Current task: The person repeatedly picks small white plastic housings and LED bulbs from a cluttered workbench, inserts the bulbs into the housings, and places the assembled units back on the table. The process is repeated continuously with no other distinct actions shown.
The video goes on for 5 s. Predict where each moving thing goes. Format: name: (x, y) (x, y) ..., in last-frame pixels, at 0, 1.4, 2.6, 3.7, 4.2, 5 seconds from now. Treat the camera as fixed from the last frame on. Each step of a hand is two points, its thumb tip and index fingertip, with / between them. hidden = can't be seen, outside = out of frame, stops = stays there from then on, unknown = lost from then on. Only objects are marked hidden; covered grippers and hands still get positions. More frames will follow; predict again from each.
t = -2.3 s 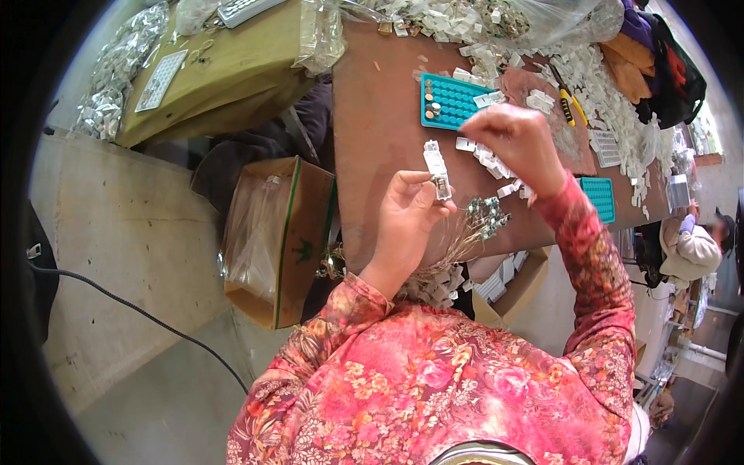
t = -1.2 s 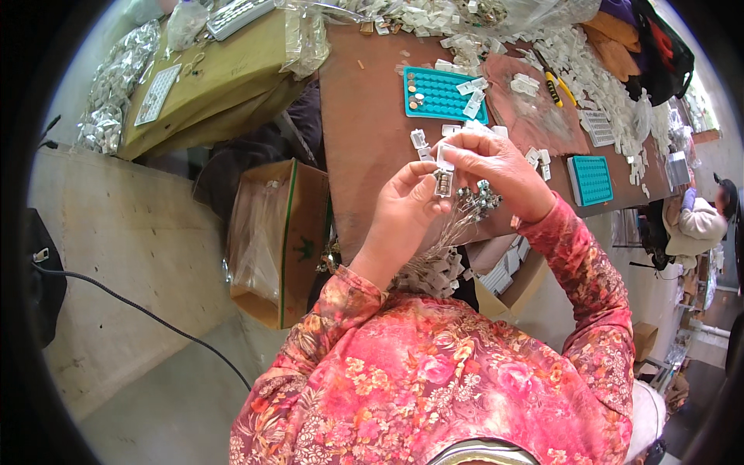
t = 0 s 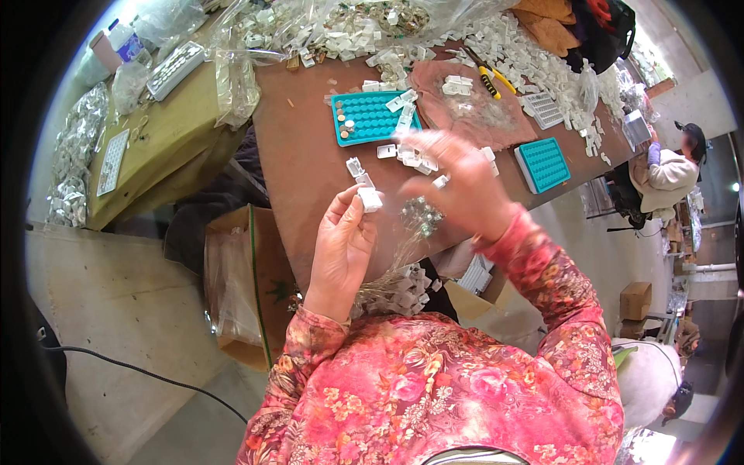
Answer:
white hinged plastic housing: (371, 199) (383, 209) (388, 212) (381, 219) hidden hidden
white hinged plastic housing: (358, 173) (358, 173) (358, 173) (358, 173) (358, 173) (338, 184)
left hand: (350, 202)/(359, 186) (371, 209)/(373, 196) (375, 207)/(385, 196) (377, 223)/(383, 208) (417, 257)/(435, 244) (344, 188)/(331, 187)
right hand: (414, 177)/(415, 140) (406, 180)/(394, 176) (400, 205)/(401, 199) (414, 188)/(414, 180) (455, 172)/(453, 164) (406, 202)/(399, 188)

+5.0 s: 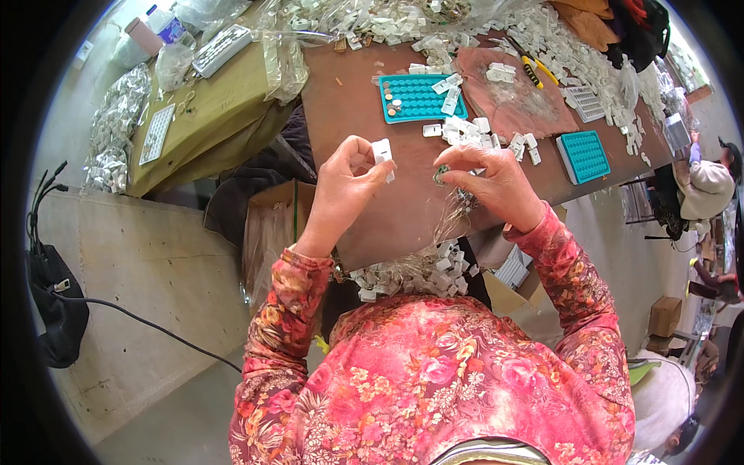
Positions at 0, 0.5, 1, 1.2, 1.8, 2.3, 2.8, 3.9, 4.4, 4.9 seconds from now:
white hinged plastic housing: (384, 158) (375, 168) (396, 185) (400, 185) (415, 206) (388, 181) (392, 184) (408, 160) stops
LED wire string with small circuit board: (441, 176) (421, 172) (409, 198) (411, 201) (416, 227) (402, 205) (405, 202) hidden hidden hidden
silver button battery: hidden hidden hidden hidden hidden (391, 112) (391, 112) (391, 112) (391, 112) (401, 161)
left hand: (389, 162)/(377, 160) (377, 174)/(373, 170) (398, 205)/(388, 195) (406, 208)/(393, 197) (415, 234)/(399, 217) (393, 196)/(383, 193) (389, 194)/(386, 193) (398, 166)/(401, 163) (393, 164)/(397, 160) (401, 166)/(401, 161)
right hand: (449, 178)/(442, 165) (431, 169)/(419, 158) (419, 203)/(417, 201) (421, 201)/(419, 202) (416, 222)/(411, 216) (408, 214)/(409, 216) (410, 219)/(408, 219) (412, 100)/(415, 95) (407, 108)/(406, 101) (417, 162)/(416, 157)

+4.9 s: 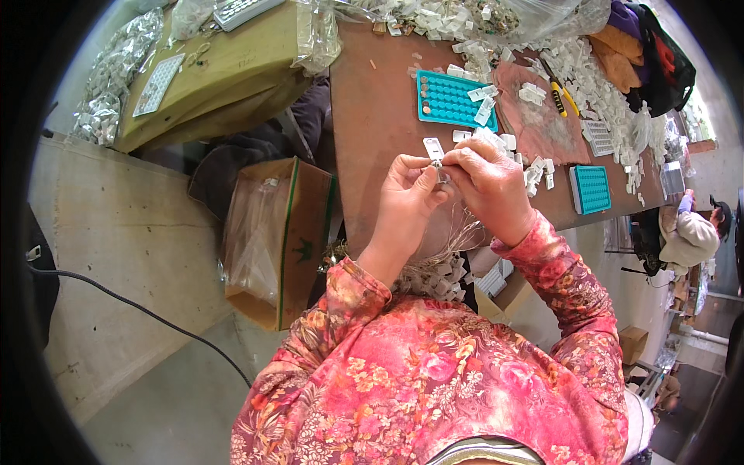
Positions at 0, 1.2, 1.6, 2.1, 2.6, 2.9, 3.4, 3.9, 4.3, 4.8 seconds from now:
white hinged plastic housing: (437, 159) (442, 164) (442, 164) (446, 165) (440, 161) (443, 163) (439, 162) (462, 195) (445, 199) (447, 200)
silver button battery: (437, 164) hidden (444, 181) (446, 180) (441, 178) hidden hidden hidden hidden hidden
silver button battery: hidden hidden hidden hidden (447, 114) (444, 168) (438, 170) (458, 197) hidden hidden
left hand: (429, 167)/(428, 162) (428, 171)/(430, 168) (431, 170)/(433, 165) (432, 171)/(436, 166) (426, 168)/(430, 162) (433, 169)/(433, 166) (426, 167)/(430, 166) (442, 193)/(456, 183) (428, 192)/(453, 178) (436, 191)/(444, 182)
right hand: (450, 167)/(452, 162) (457, 196)/(441, 175) (461, 189)/(448, 166) (435, 81)/(432, 73) (451, 117)/(452, 112) (455, 173)/(456, 164) (454, 188)/(446, 172) (462, 185)/(464, 174) (450, 216)/(448, 195) (450, 215)/(453, 192)

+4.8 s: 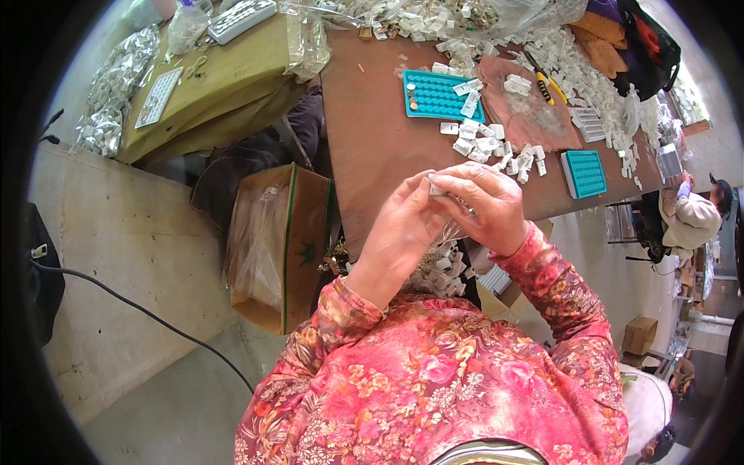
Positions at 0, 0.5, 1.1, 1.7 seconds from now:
white hinged plastic housing: (437, 187) (454, 191) (441, 184) (442, 188)
left hand: (426, 180)/(433, 171) (448, 205)/(441, 160) (423, 181)/(428, 163) (420, 182)/(432, 172)
right hand: (441, 201)/(442, 178) (506, 170)/(505, 153) (454, 196)/(449, 174) (452, 197)/(449, 181)

